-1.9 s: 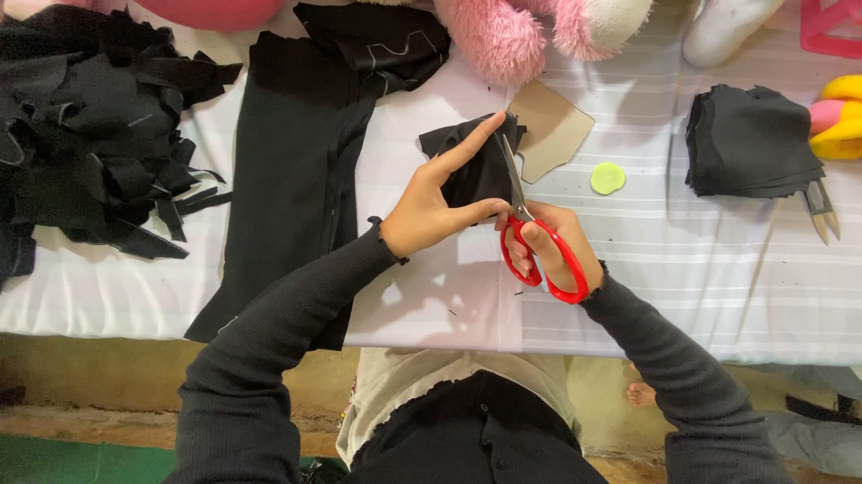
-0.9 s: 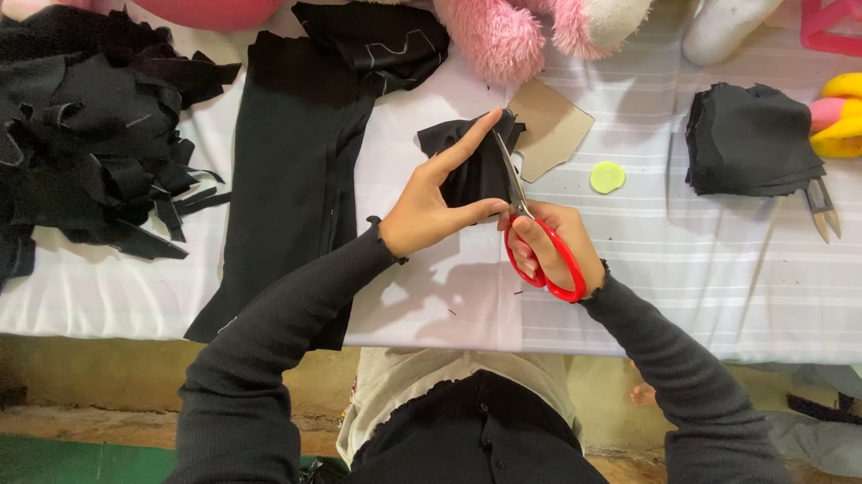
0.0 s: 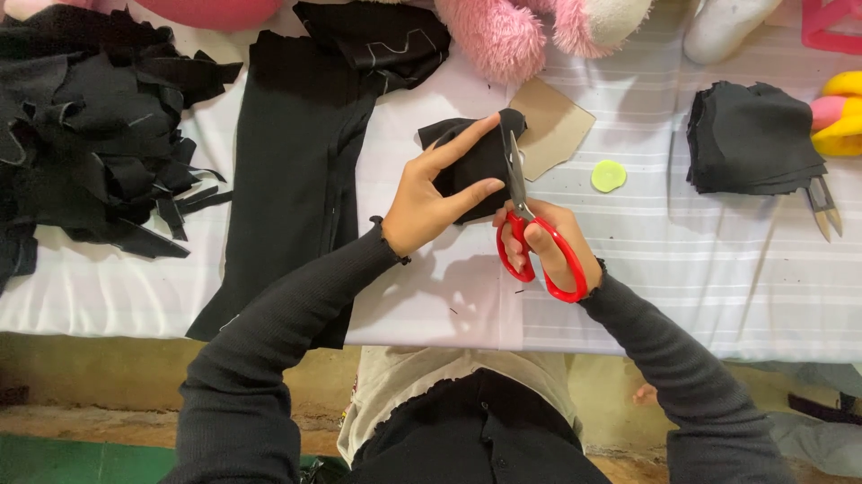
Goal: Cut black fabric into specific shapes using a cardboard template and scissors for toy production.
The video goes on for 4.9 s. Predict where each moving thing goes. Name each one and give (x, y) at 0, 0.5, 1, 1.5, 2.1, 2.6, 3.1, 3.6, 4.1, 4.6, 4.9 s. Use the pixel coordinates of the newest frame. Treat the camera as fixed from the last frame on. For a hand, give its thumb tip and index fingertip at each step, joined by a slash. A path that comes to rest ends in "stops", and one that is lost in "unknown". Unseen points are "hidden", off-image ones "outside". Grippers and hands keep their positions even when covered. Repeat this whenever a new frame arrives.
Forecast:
red-handled scissors: (525, 215) (530, 214) (528, 212) (529, 210) (532, 214) (533, 213) (534, 213) (534, 212) (534, 211) (539, 204) (511, 215)
small shaped black fabric piece: (481, 165) (488, 172) (488, 172) (488, 173) (492, 183) (492, 181) (492, 182) (493, 181) (492, 181) (488, 181) (458, 171)
left hand: (500, 184)/(490, 114) (513, 200)/(498, 119) (512, 201)/(495, 120) (510, 201)/(493, 119) (521, 212)/(508, 123) (518, 209)/(503, 120) (518, 210)/(502, 120) (518, 210)/(502, 119) (518, 210)/(502, 120) (515, 205)/(495, 117) (478, 160)/(485, 121)
right hand: (526, 226)/(497, 231) (524, 215)/(511, 241) (521, 212)/(514, 240) (521, 208)/(518, 241) (531, 218)/(514, 238) (528, 213)/(516, 237) (526, 208)/(522, 241) (526, 206)/(521, 236) (526, 207)/(518, 235) (528, 202)/(517, 220) (508, 225)/(512, 185)

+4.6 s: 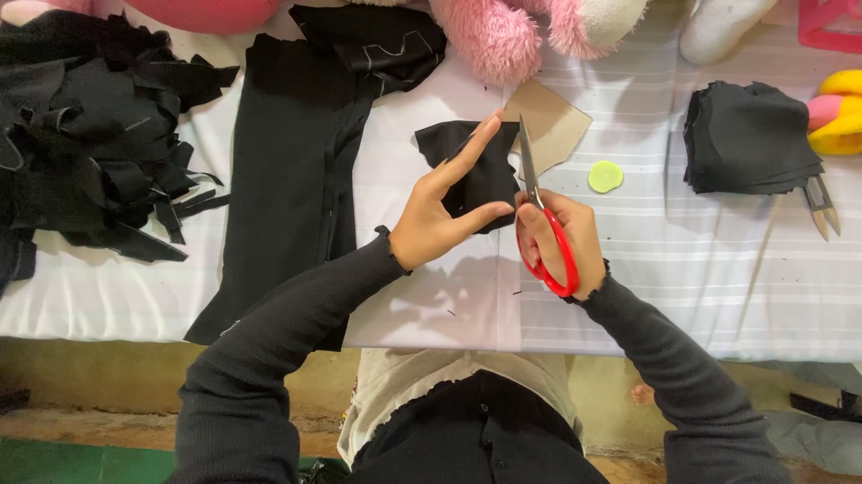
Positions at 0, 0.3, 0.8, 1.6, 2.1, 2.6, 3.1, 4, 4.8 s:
red-handled scissors: (536, 204) (508, 215) (488, 202) stops
small shaped black fabric piece: (485, 181) (454, 171) (488, 220) (488, 217) (675, 188) (743, 123) (745, 127) (736, 120) (736, 120)
left hand: (512, 205)/(491, 117) (475, 161)/(481, 121) (507, 201)/(513, 167) (476, 168)/(503, 147) (478, 173)/(500, 149) (474, 167)/(494, 140) (471, 161)/(496, 142) (464, 152)/(497, 141) (447, 163)/(482, 134)
right hand: (525, 202)/(515, 220) (506, 225)/(509, 186) (505, 217)/(518, 179) (511, 208)/(503, 198) (698, 174)/(725, 194) (802, 108)/(771, 89) (808, 123)/(790, 105) (699, 134)/(741, 87) (707, 125)/(751, 83)

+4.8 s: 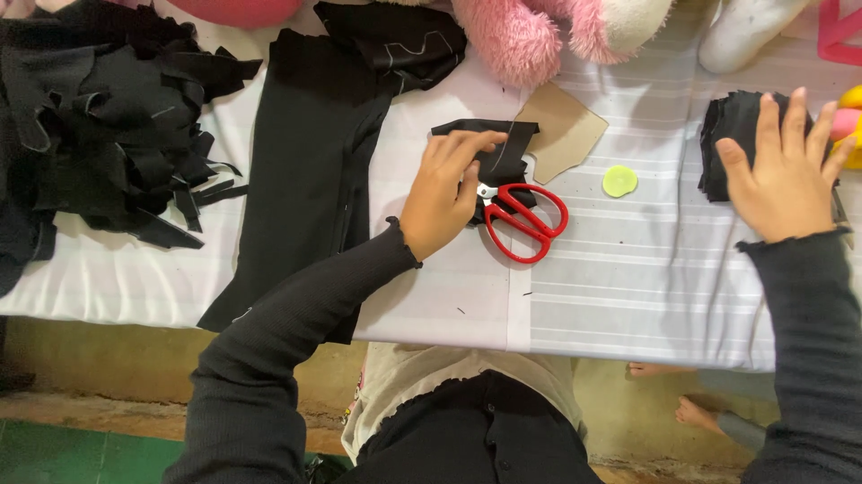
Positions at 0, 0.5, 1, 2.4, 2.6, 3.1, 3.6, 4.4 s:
red-handled scissors: (502, 204) (502, 204) (509, 221) (589, 174) (594, 173) (602, 169) (601, 169) (607, 162)
chalk-marked black fabric scrap: (497, 160) (485, 159) (476, 160) (512, 180) (514, 174) (508, 184) (516, 182) (523, 166)
left hand: (464, 168)/(501, 140) (457, 153)/(438, 144) (444, 125)/(438, 120) (500, 180)/(516, 119) (498, 171)/(504, 101) (495, 154)/(505, 115) (509, 199)/(522, 119) (494, 166)/(510, 125)
right hand: (725, 140)/(770, 99) (544, 231)/(546, 206) (547, 240)/(510, 201) (541, 207)/(562, 172) (542, 207)/(566, 169) (558, 199)/(578, 159) (554, 194)/(579, 156) (562, 191)/(583, 158)

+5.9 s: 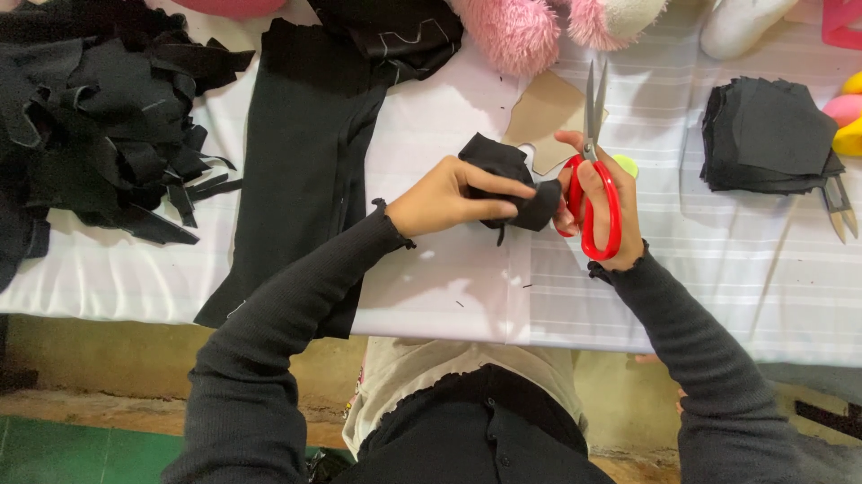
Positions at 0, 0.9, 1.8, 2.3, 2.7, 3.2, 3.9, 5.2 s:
red-handled scissors: (590, 161) (520, 224) (522, 216) (521, 217) (520, 221) (529, 213) (527, 221) (588, 189)
chalk-marked black fabric scrap: (508, 181) (483, 146) (482, 149) (476, 156) (474, 154) (481, 154) (482, 169) (508, 208)
left hand: (515, 210)/(533, 189) (472, 129)/(471, 93) (482, 140)/(488, 100) (473, 125)/(469, 99) (475, 127)/(480, 103) (482, 131)/(485, 104) (457, 122)/(481, 119) (513, 208)/(525, 174)
right hand: (582, 167)/(557, 138) (537, 228)/(481, 229) (533, 227)/(485, 211) (532, 230)/(487, 215) (535, 224)/(479, 214) (543, 221)/(489, 205) (543, 229)/(488, 217) (543, 207)/(562, 177)

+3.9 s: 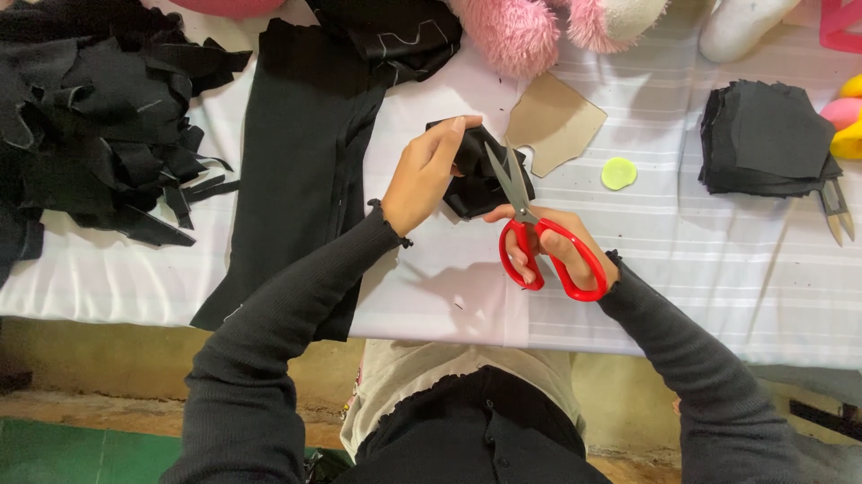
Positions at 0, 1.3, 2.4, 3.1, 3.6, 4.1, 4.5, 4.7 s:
red-handled scissors: (527, 222) (587, 190) (570, 192) (577, 187) (577, 187) (594, 185) (539, 217) (527, 223)
chalk-marked black fabric scrap: (481, 169) (507, 209) (503, 183) (504, 187) (504, 187) (494, 167) (475, 153) (473, 149)
left hand: (457, 122)/(480, 120) (512, 209)/(525, 175) (494, 174)/(490, 131) (505, 203)/(515, 196) (501, 197)/(515, 190) (493, 167)/(505, 143) (481, 143)/(485, 115) (481, 143)/(482, 113)
right hand: (542, 230)/(487, 218) (542, 207)/(561, 178) (529, 210)/(543, 176) (534, 207)/(546, 178) (531, 209)/(543, 180) (558, 193)/(561, 161) (529, 229)/(501, 212) (525, 236)/(491, 230)

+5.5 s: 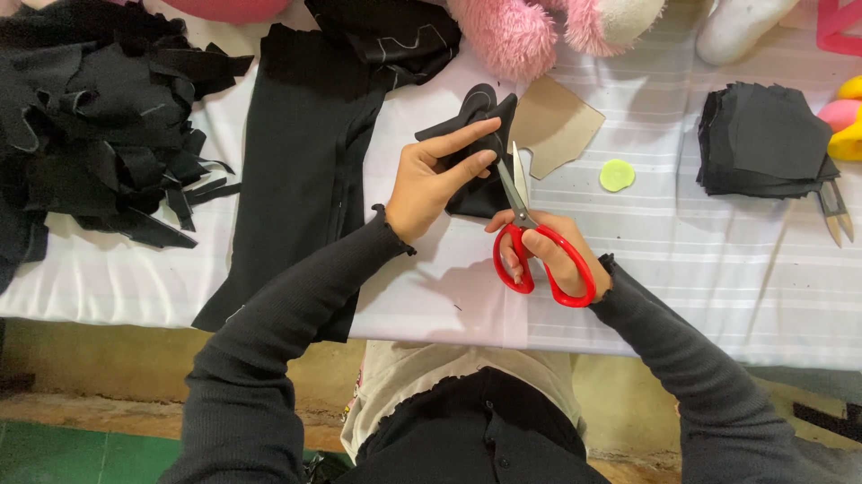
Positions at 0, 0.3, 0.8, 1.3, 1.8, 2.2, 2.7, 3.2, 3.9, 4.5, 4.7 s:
left hand: (489, 156)/(489, 124) (501, 169)/(500, 131) (502, 169)/(501, 134) (503, 170)/(494, 120) (504, 172)/(488, 117) (506, 173)/(489, 119) (504, 176)/(486, 119) (503, 171)/(478, 110) (498, 167)/(484, 95) (494, 165)/(487, 92) (491, 165)/(488, 92)
right hand: (523, 236)/(490, 231) (530, 224)/(490, 224) (535, 223)/(494, 225) (541, 226)/(494, 222) (543, 221)/(496, 221) (546, 217)/(498, 220) (545, 217)/(498, 223) (547, 217)/(498, 222) (537, 237)/(492, 230) (520, 230)/(500, 242) (519, 229)/(500, 243)

